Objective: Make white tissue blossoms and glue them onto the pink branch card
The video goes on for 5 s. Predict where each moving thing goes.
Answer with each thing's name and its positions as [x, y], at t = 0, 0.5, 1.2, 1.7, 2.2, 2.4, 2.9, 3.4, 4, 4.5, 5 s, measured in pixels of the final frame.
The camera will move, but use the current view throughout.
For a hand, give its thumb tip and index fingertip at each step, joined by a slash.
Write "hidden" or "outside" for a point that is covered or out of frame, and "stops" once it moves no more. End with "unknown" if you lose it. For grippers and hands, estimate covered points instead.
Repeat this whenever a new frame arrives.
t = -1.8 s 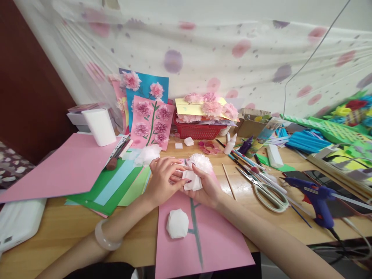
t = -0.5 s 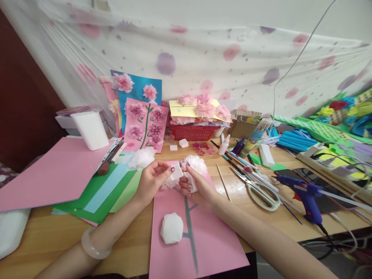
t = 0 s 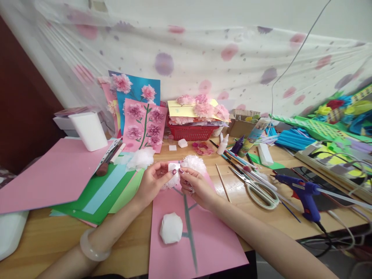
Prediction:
left hand: [175, 170]/[171, 168] [174, 171]/[171, 169] [173, 175]/[172, 179] [173, 173]/[173, 173] [175, 174]/[171, 176] [171, 172]/[175, 171] [171, 174]/[179, 172] [170, 172]/[179, 173] [170, 170]/[172, 170] [173, 171]/[175, 173] [154, 157]/[156, 159]
right hand: [179, 172]/[179, 175] [179, 169]/[178, 172] [178, 172]/[180, 179] [178, 173]/[178, 179] [179, 173]/[183, 181] [180, 174]/[183, 181] [180, 175]/[185, 183] [181, 171]/[189, 184] [178, 173]/[177, 180] [177, 174]/[175, 179] [177, 175]/[179, 181]

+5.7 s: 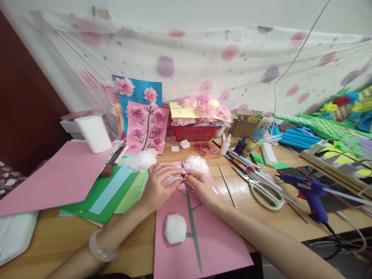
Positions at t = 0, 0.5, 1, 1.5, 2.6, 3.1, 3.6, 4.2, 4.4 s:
left hand: [180, 177]/[183, 172] [176, 174]/[179, 172] [177, 174]/[173, 177] [180, 177]/[175, 175] [179, 175]/[174, 177] [175, 174]/[183, 172] stops
right hand: [183, 176]/[181, 179] [186, 177]/[182, 179] [183, 173]/[182, 180] [183, 173]/[185, 181] [183, 172]/[182, 182] [185, 170]/[188, 182] [184, 173]/[186, 182] [187, 171]/[189, 182] [186, 171]/[189, 182]

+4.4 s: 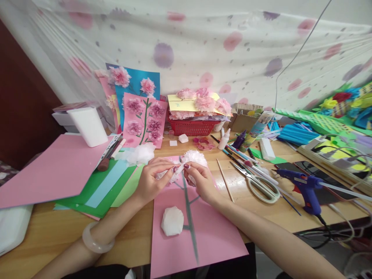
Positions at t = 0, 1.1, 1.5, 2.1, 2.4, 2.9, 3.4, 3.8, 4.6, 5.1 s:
thin white tissue square: hidden [173, 161] [142, 148] hidden hidden hidden hidden hidden hidden hidden
left hand: [174, 169]/[180, 167] [170, 160]/[170, 163] [141, 147]/[142, 146] [175, 171]/[180, 162] [172, 171]/[180, 164] [169, 169]/[180, 168] [171, 171]/[179, 167] stops
right hand: [184, 165]/[187, 176] [176, 172]/[176, 179] [175, 171]/[180, 180] [178, 169]/[174, 173] [178, 171]/[174, 175] [178, 173]/[173, 176] [179, 171]/[176, 178] [181, 170]/[178, 178] [181, 171]/[177, 176] [179, 171]/[175, 176]

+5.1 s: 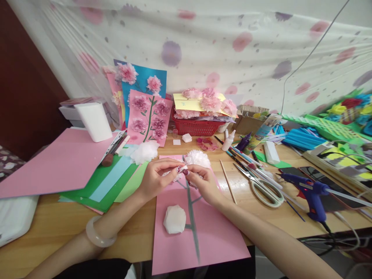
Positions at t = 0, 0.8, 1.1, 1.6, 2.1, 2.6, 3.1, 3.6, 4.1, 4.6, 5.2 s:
left hand: [178, 168]/[186, 167] [178, 168]/[186, 167] [183, 172]/[186, 165] [155, 146]/[156, 145] [179, 168]/[183, 159] [179, 168]/[180, 154] [179, 169]/[180, 154] [177, 168]/[180, 156] [181, 170]/[182, 157] [177, 170]/[184, 154] [178, 177]/[190, 152]
right hand: [184, 170]/[179, 174] [184, 170]/[179, 175] [183, 170]/[177, 174] [180, 171]/[182, 180] [183, 168]/[180, 172] [182, 169]/[179, 171] [184, 168]/[180, 172] [182, 169]/[179, 171] [183, 169]/[180, 171] [184, 171]/[183, 173] [186, 167]/[189, 172]

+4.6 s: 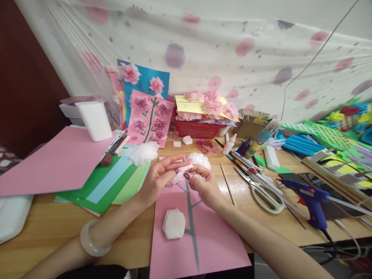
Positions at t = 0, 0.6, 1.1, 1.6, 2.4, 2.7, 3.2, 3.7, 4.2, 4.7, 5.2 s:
left hand: [178, 173]/[185, 157] [178, 180]/[192, 155] [179, 173]/[181, 150] [185, 171]/[181, 153] [181, 167]/[181, 153] [180, 167]/[179, 153] [153, 152]/[148, 146] [144, 150]/[140, 142] [183, 174]/[187, 163] [182, 169]/[182, 165] [181, 170]/[178, 171]
right hand: [185, 174]/[184, 176] [188, 170]/[190, 175] [185, 172]/[186, 175] [184, 172]/[184, 173] [185, 169]/[187, 178] [185, 170]/[185, 178] [183, 172]/[187, 181] [184, 170]/[187, 178] [187, 168]/[188, 174] [192, 166]/[185, 170] [189, 166]/[194, 179]

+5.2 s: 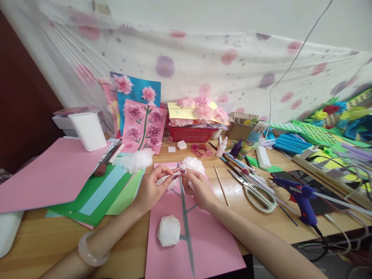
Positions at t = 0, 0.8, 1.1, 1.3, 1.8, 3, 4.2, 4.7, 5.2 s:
left hand: [174, 175]/[171, 176] [176, 175]/[169, 170] [174, 172]/[170, 166] [177, 177]/[175, 170] [149, 156]/[149, 155] [174, 174]/[172, 174] [154, 156]/[153, 159] [165, 167]/[167, 159] [176, 178]/[174, 173]
right hand: [181, 171]/[187, 183] [178, 175]/[179, 181] [176, 177]/[177, 182] [176, 177]/[176, 183] [175, 178]/[178, 186] [182, 175]/[186, 180] [174, 179]/[179, 187] [177, 176]/[181, 184] [182, 179]/[181, 182]

